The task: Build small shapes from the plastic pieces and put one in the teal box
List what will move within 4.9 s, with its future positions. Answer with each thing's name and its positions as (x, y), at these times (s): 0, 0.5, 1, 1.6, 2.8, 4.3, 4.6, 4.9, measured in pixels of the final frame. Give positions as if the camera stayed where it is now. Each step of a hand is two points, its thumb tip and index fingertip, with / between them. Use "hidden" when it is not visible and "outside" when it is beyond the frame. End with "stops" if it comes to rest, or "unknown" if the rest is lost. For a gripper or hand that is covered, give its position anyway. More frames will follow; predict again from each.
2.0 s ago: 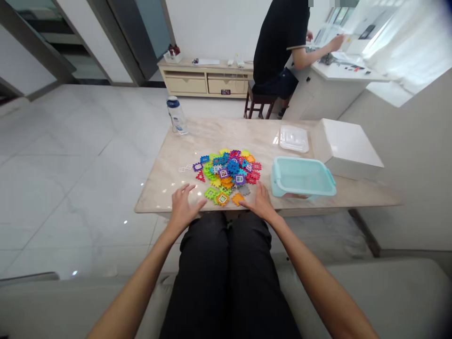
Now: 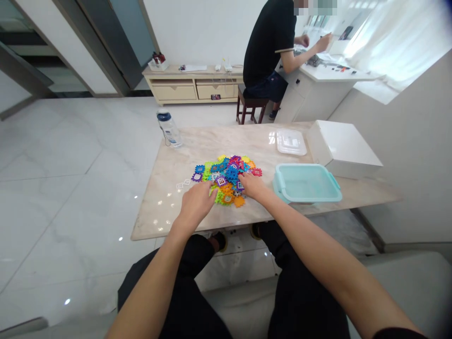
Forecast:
purple square tile with white window: (220, 181) (220, 178) (200, 170) (199, 170) (219, 179) stops
purple square tile with white window: (240, 186) (241, 181) (219, 182) (214, 181) (228, 178) (218, 179) stops
left hand: (215, 189)/(214, 188) (226, 178)/(224, 174) (202, 170)/(198, 170) (197, 169)/(194, 167) (222, 174)/(222, 175) stops
right hand: (243, 190)/(239, 181) (242, 189)/(234, 178) (236, 174)/(234, 167) (221, 181)/(216, 180) (228, 173)/(230, 170) (219, 189)/(212, 171) (222, 186)/(213, 171) (222, 185)/(213, 170)

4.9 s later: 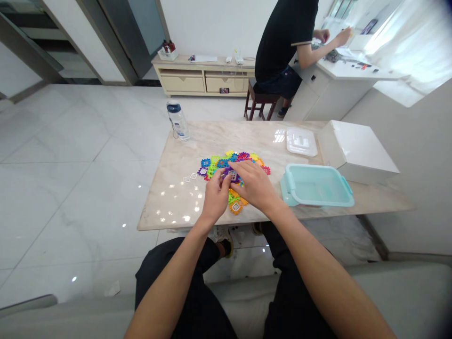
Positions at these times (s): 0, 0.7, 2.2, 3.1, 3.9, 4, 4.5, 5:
purple square tile with white window: (234, 176) (232, 176) (232, 179) (229, 176) (258, 203) (264, 205) stops
small white plastic insert: hidden hidden hidden hidden (213, 173) (217, 174) (223, 173) (228, 173)
left hand: (234, 174)/(232, 171) (234, 175)/(231, 171) (229, 177)/(229, 175) (227, 176)/(225, 172) (220, 171)/(221, 170) (222, 172)/(223, 170) (224, 174)/(226, 171) (227, 174)/(230, 171)
right hand: (232, 182)/(224, 166) (231, 182)/(224, 166) (230, 185)/(225, 171) (227, 183)/(224, 170) (259, 206)/(255, 196) (264, 208)/(261, 200) stops

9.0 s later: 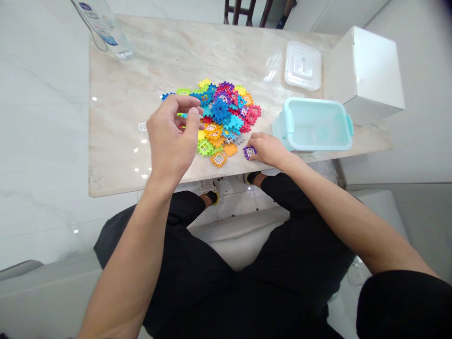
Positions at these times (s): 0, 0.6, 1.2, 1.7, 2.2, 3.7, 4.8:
purple square tile with white window: hidden hidden hidden hidden (223, 96) (227, 100) (208, 102)
small white plastic insert: (198, 108) (200, 109) (197, 108) (197, 108) (171, 99) hidden hidden
left hand: (202, 106)/(199, 105) (201, 107)/(198, 104) (200, 106)/(200, 105) (200, 106)/(197, 104) (167, 103)/(172, 96) (228, 105)/(225, 94) (212, 95)/(211, 90)
right hand: (250, 157)/(248, 149) (250, 157)/(247, 149) (250, 157)/(248, 148) (251, 158)/(248, 148) (250, 157)/(247, 147) (257, 144)/(254, 138) (252, 114)/(250, 115)

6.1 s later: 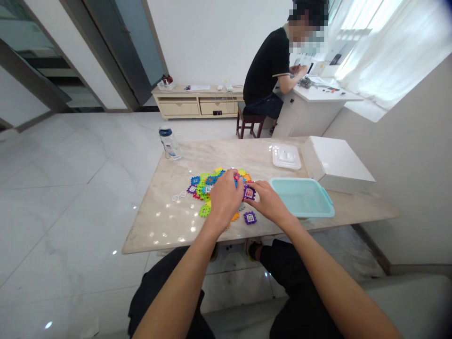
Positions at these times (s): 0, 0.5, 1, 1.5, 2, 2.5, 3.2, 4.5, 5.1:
purple square tile with white window: (249, 193) (245, 215) (251, 212) (248, 214) (249, 212) (251, 215) (251, 218) stops
left hand: (240, 179)/(239, 175) (238, 178)/(238, 175) (248, 184)/(251, 181) (252, 185)/(254, 184) (253, 187)/(256, 185) (246, 182)/(248, 180) stops
right hand: (245, 200)/(244, 187) (245, 223)/(238, 209) (252, 219)/(246, 209) (249, 221)/(239, 208) (252, 219)/(243, 206) (253, 221)/(248, 213) (252, 224)/(248, 215) stops

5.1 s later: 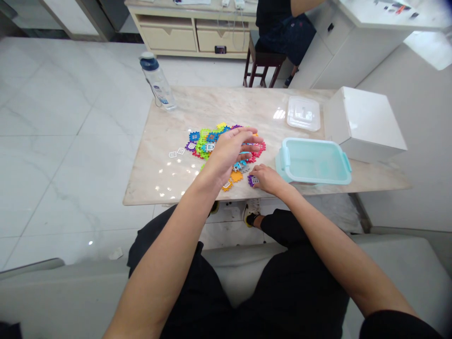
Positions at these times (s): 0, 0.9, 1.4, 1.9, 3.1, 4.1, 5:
small white plastic insert: hidden hidden hidden hidden hidden (189, 125) (235, 128)
left hand: (255, 136)/(257, 133) (253, 133)/(256, 132) (254, 137)/(258, 134) (254, 137)/(258, 134) (252, 136)/(256, 134) (190, 120)/(190, 116) (244, 120)/(243, 119)
right hand: (254, 186)/(251, 178) (253, 186)/(249, 179) (252, 186)/(248, 179) (251, 186)/(248, 179) (252, 186)/(248, 178) (231, 147)/(231, 142) (249, 142)/(245, 148)

